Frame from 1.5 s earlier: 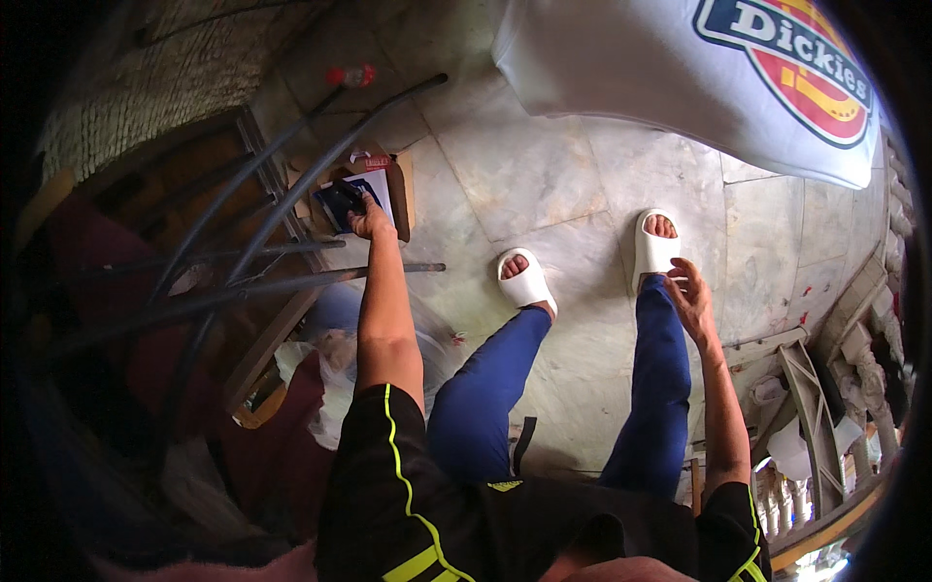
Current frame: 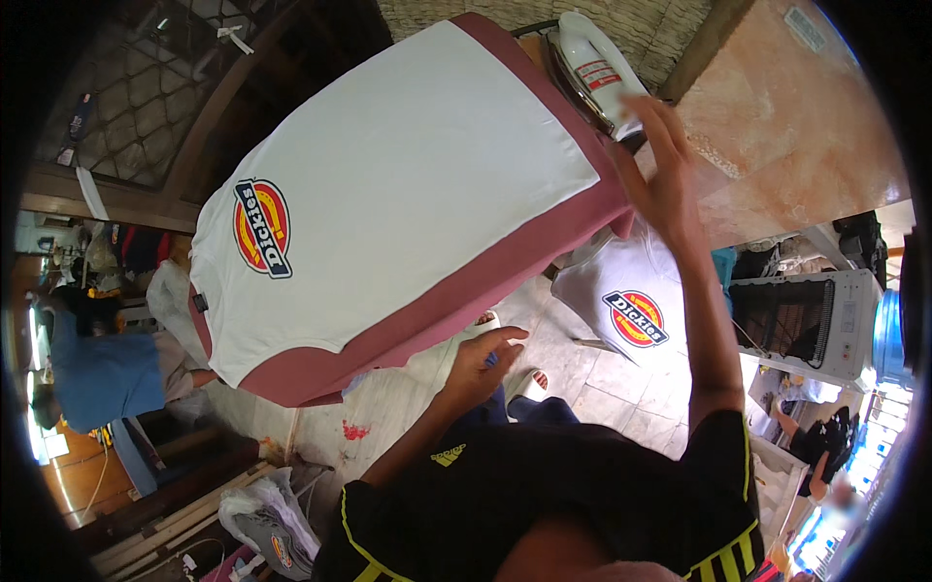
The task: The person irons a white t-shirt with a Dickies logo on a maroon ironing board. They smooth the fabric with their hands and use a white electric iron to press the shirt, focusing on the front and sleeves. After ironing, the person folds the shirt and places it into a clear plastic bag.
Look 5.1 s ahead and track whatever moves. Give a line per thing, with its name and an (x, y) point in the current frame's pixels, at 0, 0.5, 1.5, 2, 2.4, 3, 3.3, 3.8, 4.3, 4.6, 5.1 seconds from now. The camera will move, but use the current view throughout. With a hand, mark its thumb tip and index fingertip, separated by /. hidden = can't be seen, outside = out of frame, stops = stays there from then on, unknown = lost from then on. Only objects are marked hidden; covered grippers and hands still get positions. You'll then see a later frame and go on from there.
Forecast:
white electric iron: (594, 76) (596, 78) (533, 140) (506, 185) (440, 243) (320, 330) (270, 357) (247, 365) (233, 375) (233, 370) (279, 344)
left hand: (518, 347)/(525, 335) (549, 263)/(540, 211) (429, 287)/(380, 274) (431, 285)/(380, 272) (420, 295)/(375, 282) (243, 357)/(228, 369) (236, 353)/(240, 360) (236, 355)/(241, 360) (230, 361)/(244, 366) (247, 372)/(258, 373) (247, 373)/(253, 374)
right hand: (623, 151)/(633, 102) (590, 52)/(603, 58) (539, 125)/(548, 100) (524, 181)/(517, 156) (468, 238)/(455, 214) (329, 317)/(345, 289) (280, 346)/(289, 318) (256, 351)/(258, 331) (240, 363)/(240, 343) (237, 356)/(241, 338) (285, 330)/(295, 305)

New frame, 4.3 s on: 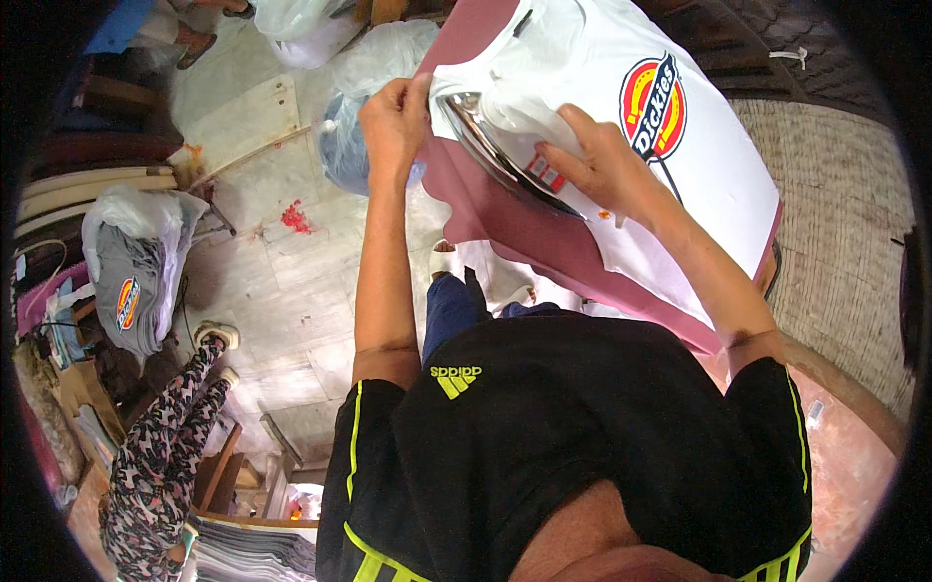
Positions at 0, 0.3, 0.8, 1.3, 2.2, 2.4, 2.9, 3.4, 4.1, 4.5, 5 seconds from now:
white electric iron: (521, 148) (512, 136) (610, 213) (615, 243) (515, 136) (542, 154) (651, 277) (685, 259) (712, 168) (758, 193) (727, 259)
left hand: (429, 80)/(421, 99) (430, 115)/(424, 125) (415, 110)/(405, 114) (421, 87)/(405, 94) (406, 114)/(407, 111) (437, 136)/(431, 118) (595, 219)/(588, 174) (594, 213)/(590, 168) (650, 254)/(668, 207) (654, 271)/(677, 228) (655, 304)/(682, 260)
right hand: (539, 150)/(548, 128) (534, 133)/(546, 122) (626, 213)/(633, 200) (627, 243)/(636, 232) (525, 140)/(536, 112) (550, 153)/(559, 129) (664, 285)/(670, 270) (695, 255)/(700, 249) (738, 161)/(736, 159) (781, 192)/(782, 196) (736, 268)/(741, 265)

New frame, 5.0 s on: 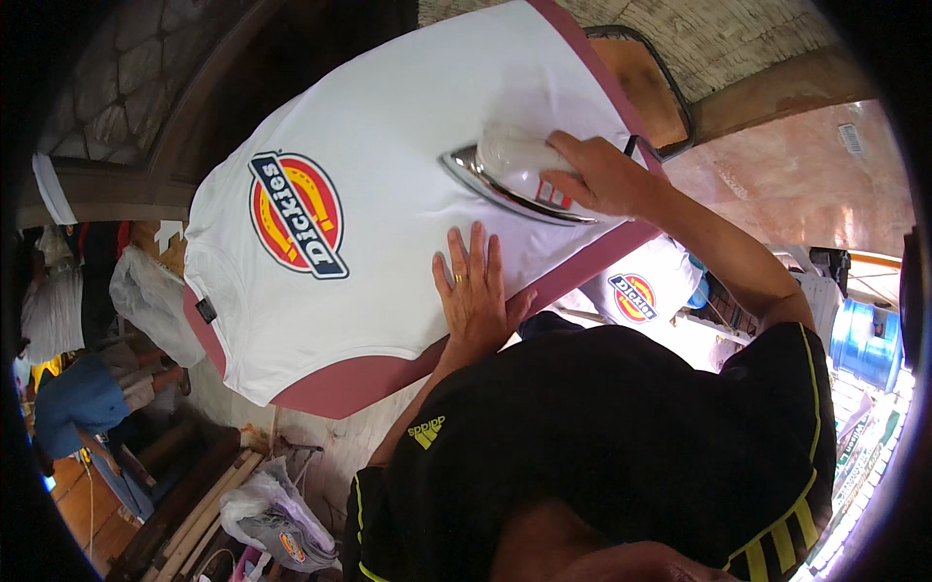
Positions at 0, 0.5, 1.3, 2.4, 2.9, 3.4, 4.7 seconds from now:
white electric iron: (524, 176) (549, 22) (567, 160) (436, 311) (442, 307) (362, 359) (417, 318)
left hand: (528, 292)/(494, 236) (543, 306)/(526, 247) (535, 293)/(536, 272) (390, 368)/(383, 364) (339, 375)/(324, 374) (245, 358)/(250, 373) (338, 322)/(305, 317)
right hand: (544, 169)/(553, 149) outside (578, 159)/(575, 139) (443, 313)/(440, 285) (448, 306)/(451, 280) (357, 359)/(358, 321) (415, 320)/(423, 288)

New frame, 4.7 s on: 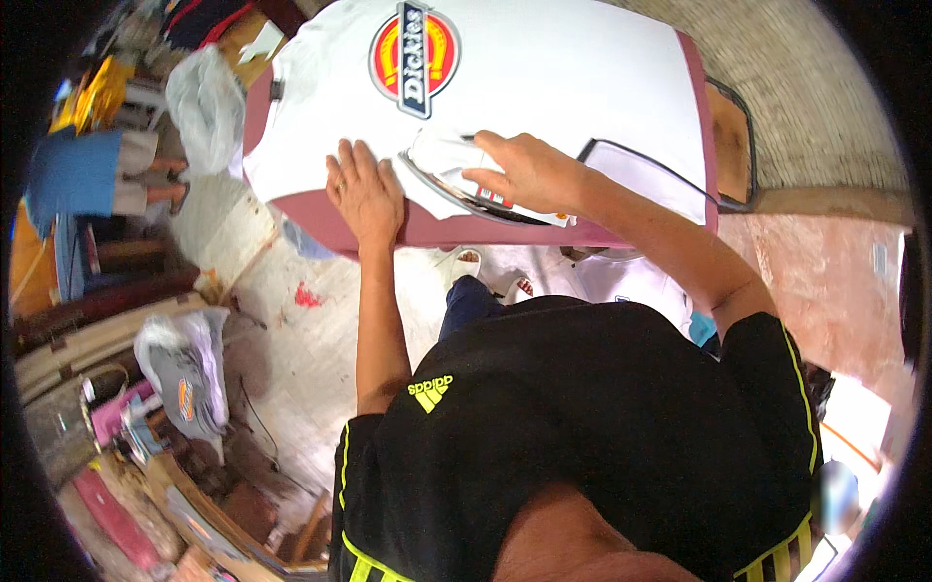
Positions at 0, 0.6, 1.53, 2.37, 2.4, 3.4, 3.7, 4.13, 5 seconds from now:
white electric iron: (472, 178) (629, 65) (681, 79) (636, 190) (633, 190) (729, 153) (736, 158) (748, 158) (748, 158)
white sleeveless Dickies shirt: (502, 87) (502, 87) (502, 87) (502, 87) (502, 87) (502, 87) (502, 87) (546, 106) (515, 117)
left hand: (386, 164)/(360, 145) (513, 165)/(484, 113) (636, 219)/(627, 162) (515, 179)/(466, 144) (514, 180)/(465, 145) (672, 165)/(690, 161) (682, 151)/(694, 153) (699, 139)/(709, 138) (634, 136)/(637, 122)
right hand: (472, 175)/(491, 158) (642, 42)/(657, 44) (689, 25)/(689, 35) (663, 210)/(659, 182) (659, 211)/(655, 183) (751, 132)/(752, 135) (760, 147)/(779, 138) (683, 153)/(673, 139) (680, 179)/(670, 164)

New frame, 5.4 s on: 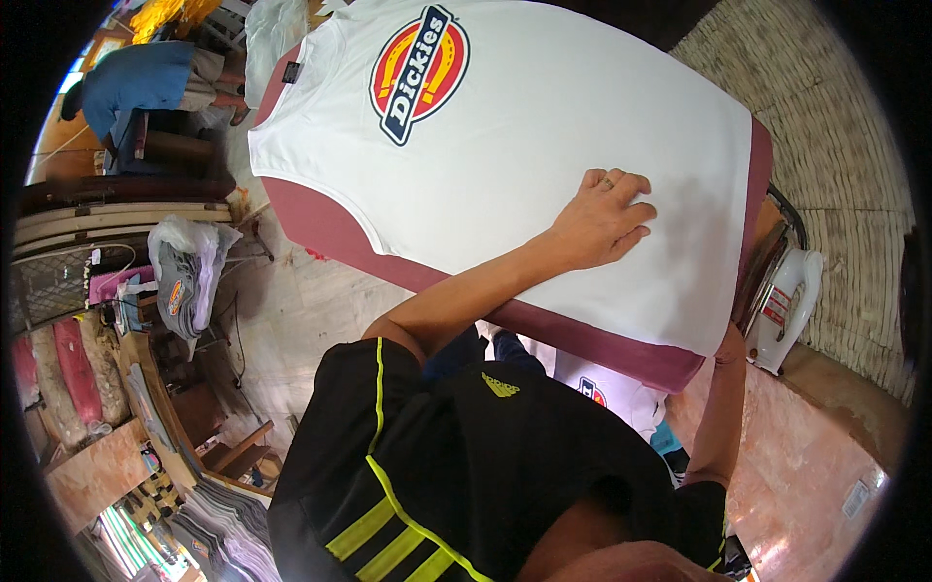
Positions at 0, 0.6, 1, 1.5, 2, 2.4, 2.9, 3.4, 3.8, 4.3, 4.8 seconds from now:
white sleeveless Dickies shirt: (517, 160) (503, 166) (499, 169) (502, 143) (508, 197) (499, 226) (517, 190) (507, 193) (517, 195) (540, 207) (548, 204)
left hand: (641, 233)/(650, 219) (351, 190)/(354, 167) (292, 184)/(303, 168) (290, 165)/(298, 149) (259, 207)/(265, 196) (279, 266)/(287, 253) (301, 86)/(283, 76) (307, 72)/(302, 71) (443, 78)/(445, 55) (520, 99)/(521, 51) (565, 113)/(568, 66)
right hand: (699, 305)/(700, 286) (690, 366)/(724, 353) (649, 359)/(662, 325) (711, 343)/(708, 315) (698, 425)/(700, 409) (636, 453)/(638, 439) (566, 126)/(568, 111) (495, 40)/(504, 35) (480, 38)/(488, 28) (740, 159)/(747, 149) (741, 148)/(749, 141)

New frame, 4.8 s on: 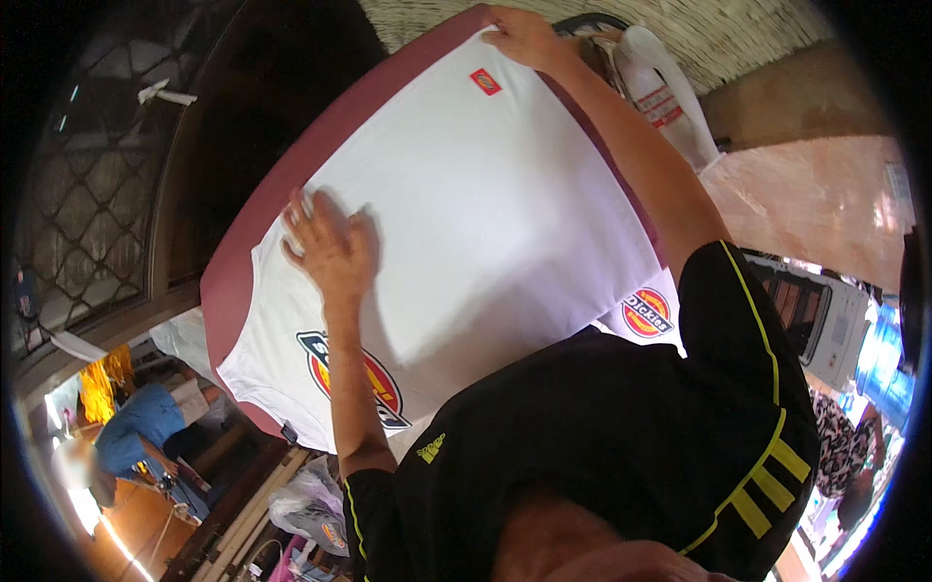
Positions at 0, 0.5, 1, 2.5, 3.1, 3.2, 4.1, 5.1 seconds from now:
white electric iron: (660, 102) (653, 111) (673, 157) (538, 93) (518, 92) (501, 71) (310, 191) (301, 239)
right hand: (486, 36)/(484, 22) (665, 73)/(684, 48) (673, 107)/(681, 84) (520, 26)/(555, 24) (491, 61)/(514, 39) (475, 45)/(493, 25) (289, 206)/(291, 167) (282, 250)/(275, 220)

